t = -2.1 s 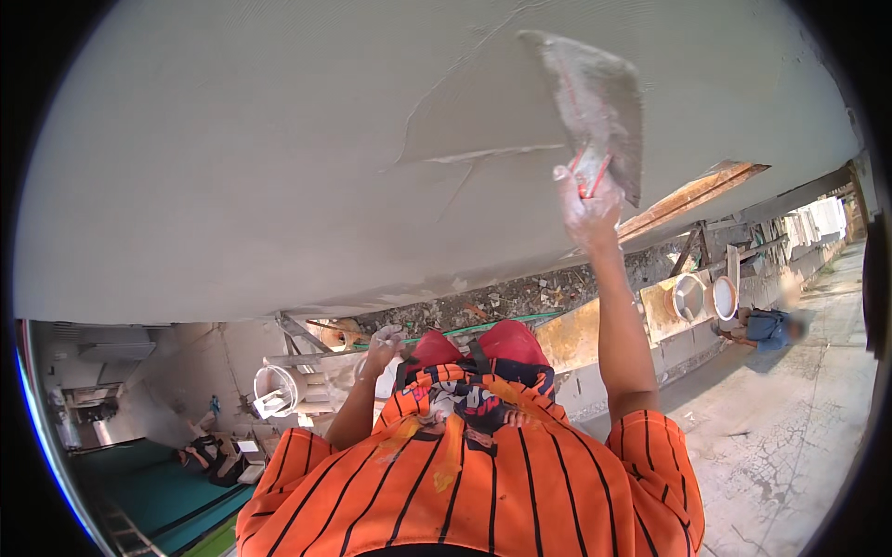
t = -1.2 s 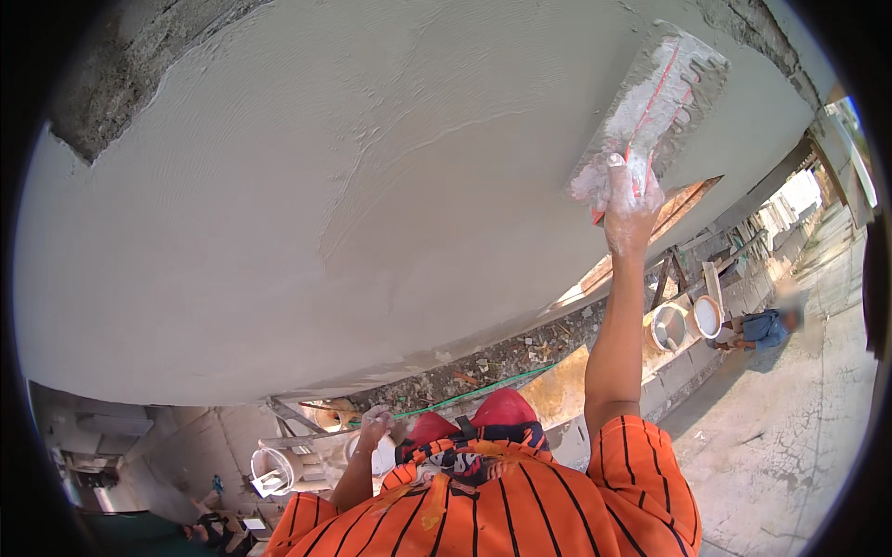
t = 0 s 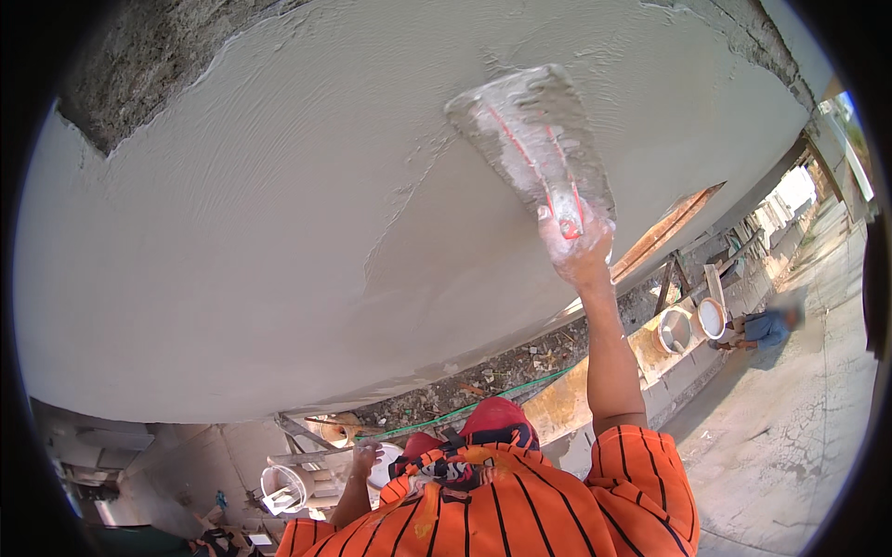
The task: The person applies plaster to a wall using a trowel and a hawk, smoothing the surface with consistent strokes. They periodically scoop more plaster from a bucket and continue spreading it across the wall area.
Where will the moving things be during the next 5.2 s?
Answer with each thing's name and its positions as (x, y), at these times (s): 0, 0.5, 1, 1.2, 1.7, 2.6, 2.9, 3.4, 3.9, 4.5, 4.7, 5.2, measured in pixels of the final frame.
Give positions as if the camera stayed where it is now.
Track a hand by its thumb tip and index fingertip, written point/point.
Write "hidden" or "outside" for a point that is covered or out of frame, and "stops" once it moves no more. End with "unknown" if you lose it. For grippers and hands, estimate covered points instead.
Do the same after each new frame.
rectangular plastering trowel with orange handle: (541, 153) (574, 69) (573, 103) (300, 201) (674, 85) (577, 167) (404, 317) (410, 328) (375, 363) (421, 347) (425, 312) (659, 189)
left hand: (376, 442)/(379, 439) (390, 419)/(393, 415) (376, 432)/(381, 430) (374, 424)/(379, 424) (383, 433)/(387, 431) (371, 460)/(371, 456) (381, 448)/(380, 441) (379, 488)/(379, 483) (360, 479)/(362, 473) (400, 509)/(399, 502) (405, 503)/(404, 499) (417, 426)/(418, 423)
right hand: (544, 214)/(552, 209) (594, 124)/(595, 151) (596, 143)/(594, 117) (341, 261)/(345, 206) (674, 104)/(704, 94) (576, 201)/(584, 177) (425, 333)/(419, 307) (430, 346)/(429, 321) (401, 381)/(404, 357) (424, 354)/(434, 348) (437, 323)/(444, 317) (641, 211)/(639, 210)

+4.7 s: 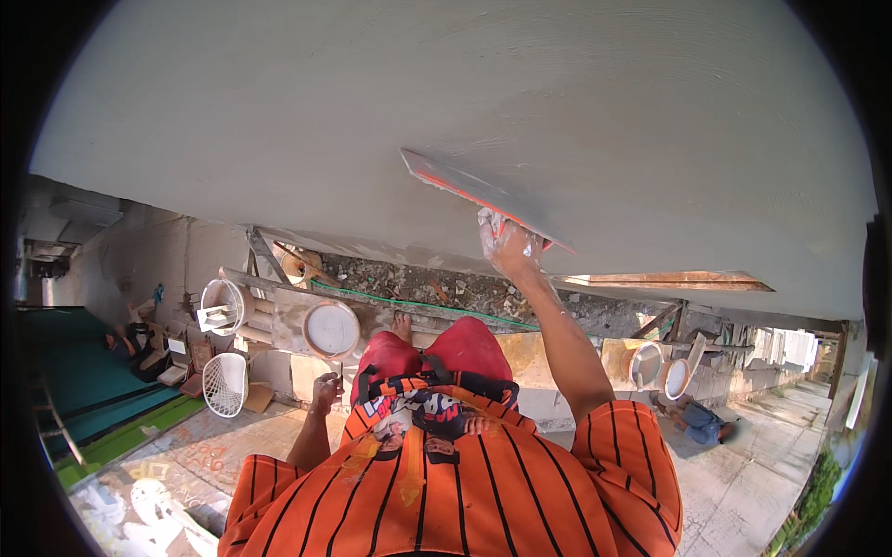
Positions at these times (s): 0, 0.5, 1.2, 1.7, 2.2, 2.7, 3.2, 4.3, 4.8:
rectangular plastering trowel with orange handle: (481, 199) (749, 254) (506, 147) (465, 211) hidden (761, 221) (659, 219) (699, 140) (572, 157)
left hand: (336, 377)/(336, 372) (392, 307)/(395, 304) (356, 338)/(360, 332) (365, 318)/(368, 315) (367, 304)/(373, 303) (124, 124)/(106, 125) unknown
right hand: (488, 218)/(496, 216) (725, 256)/(723, 254) (508, 196)/(526, 195) (485, 234)/(498, 221) (771, 149)/(762, 157) (729, 214)/(713, 213) (621, 210)/(615, 207) (601, 157)/(595, 162) (479, 199)/(483, 210)

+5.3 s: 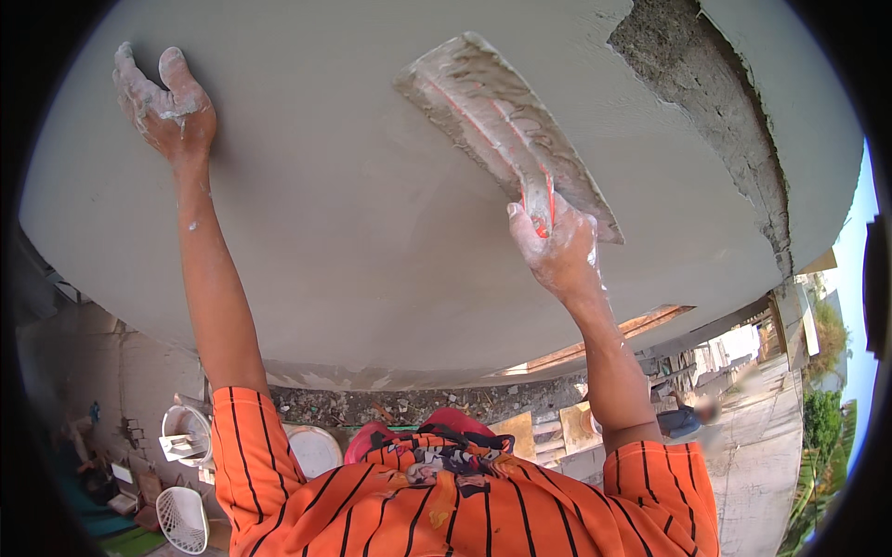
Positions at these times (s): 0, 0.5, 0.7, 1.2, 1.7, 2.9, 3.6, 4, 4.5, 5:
rectangular plastering trowel with orange handle: (513, 139) (669, 272) (635, 249) (495, 113) (510, 170) (438, 304) (423, 339) (569, 226) (508, 299) (481, 285)
right hand: (515, 221)/(531, 222) (683, 273)/(675, 270) (648, 261)/(635, 245) (509, 190)/(528, 140) (525, 205)/(497, 174) (467, 325)/(467, 297) (416, 352)/(422, 343) (547, 279)/(564, 254) (496, 349)/(495, 345) (483, 303)/(495, 311)

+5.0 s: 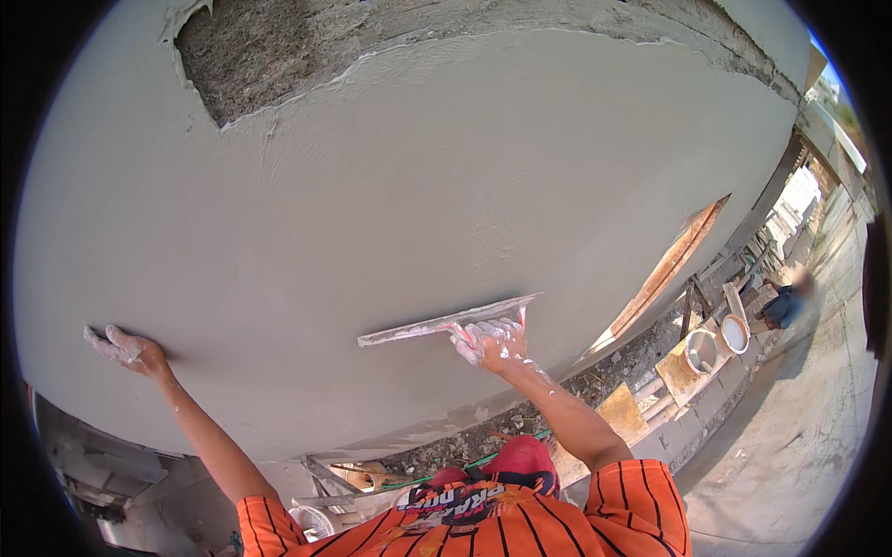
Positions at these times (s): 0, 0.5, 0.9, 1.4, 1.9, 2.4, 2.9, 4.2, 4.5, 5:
rectangular plastering trowel with orange handle: (449, 322) (676, 137) (351, 190) (196, 175) (302, 270) hidden (393, 358) (458, 404) (540, 304) (479, 294)
left hand: (106, 328)/(87, 329) (107, 334)/(90, 334) (110, 331)/(90, 332) (119, 318)/(97, 315) (114, 329)/(94, 320) (113, 331)/(94, 323) (116, 329)/(97, 324) (114, 332)/(95, 332) (113, 334)/(94, 333) (108, 339)/(88, 340)
right hand: (459, 338)/(476, 338) (680, 147)/(684, 151) (389, 246)/(398, 209) (200, 251)/(224, 189) (323, 294)/(285, 280) unknown

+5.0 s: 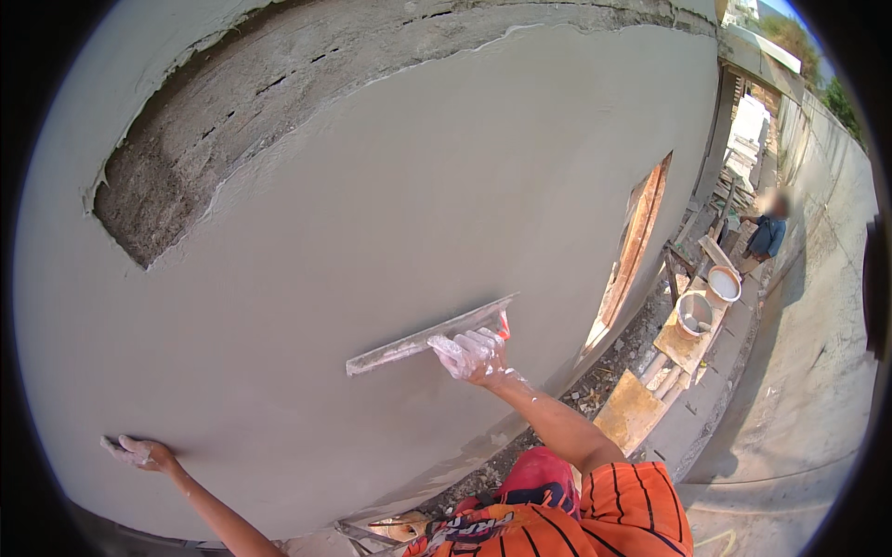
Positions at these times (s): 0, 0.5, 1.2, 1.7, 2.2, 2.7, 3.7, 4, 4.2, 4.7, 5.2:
rectangular plastering trowel with orange handle: (432, 336) (628, 117) (578, 185) (480, 106) (549, 161) (549, 185) (598, 89) (643, 153) (574, 152) (378, 411) (361, 315)
right hand: (445, 349)/(435, 338) (637, 105)/(645, 110) (590, 165)/(597, 164) (512, 149)/(530, 112) (576, 142)/(576, 143) (565, 165)/(567, 170) (607, 92)/(618, 78) (653, 142)/(649, 139) (583, 150)/(580, 132) (381, 418)/(375, 397) (385, 340)/(381, 318)

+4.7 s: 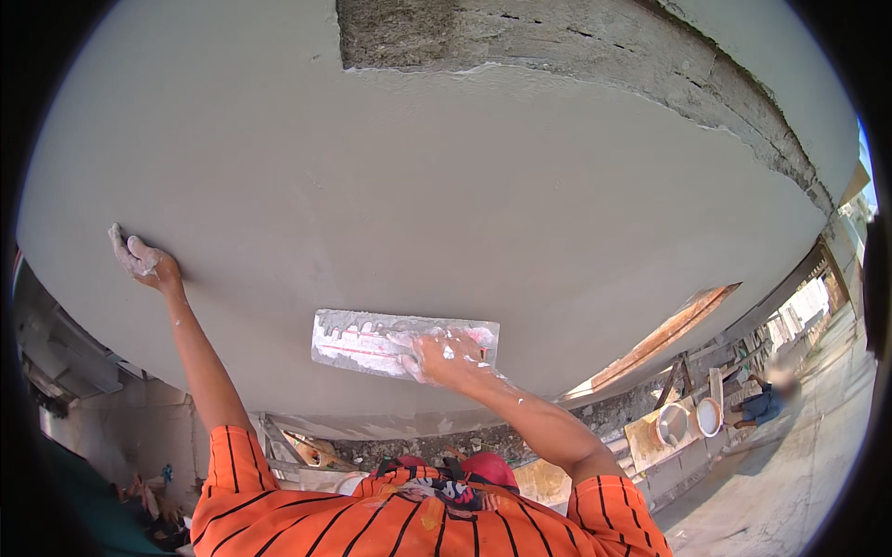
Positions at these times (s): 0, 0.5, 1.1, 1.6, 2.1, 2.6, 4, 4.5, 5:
rectangular plastering trowel with orange handle: (404, 345) (460, 255) (443, 277) (434, 325) (338, 215) (715, 233) (639, 304) (569, 402) (669, 242)
left hand: (129, 241)/(115, 226) (131, 242)/(115, 226) (133, 236)/(117, 222) (133, 237)/(116, 225) (134, 232)/(119, 219) (127, 238)/(114, 238) (250, 421)/(240, 418) (548, 437)/(545, 420) (459, 438)/(457, 428)
right hand: (405, 354)/(406, 331) (471, 289)/(474, 268) (450, 299)/(438, 272) (438, 340)/(437, 317) (327, 257)/(323, 229) (727, 235)/(734, 230) (639, 308)/(646, 307) (572, 400)/(575, 402) (657, 272)/(664, 264)

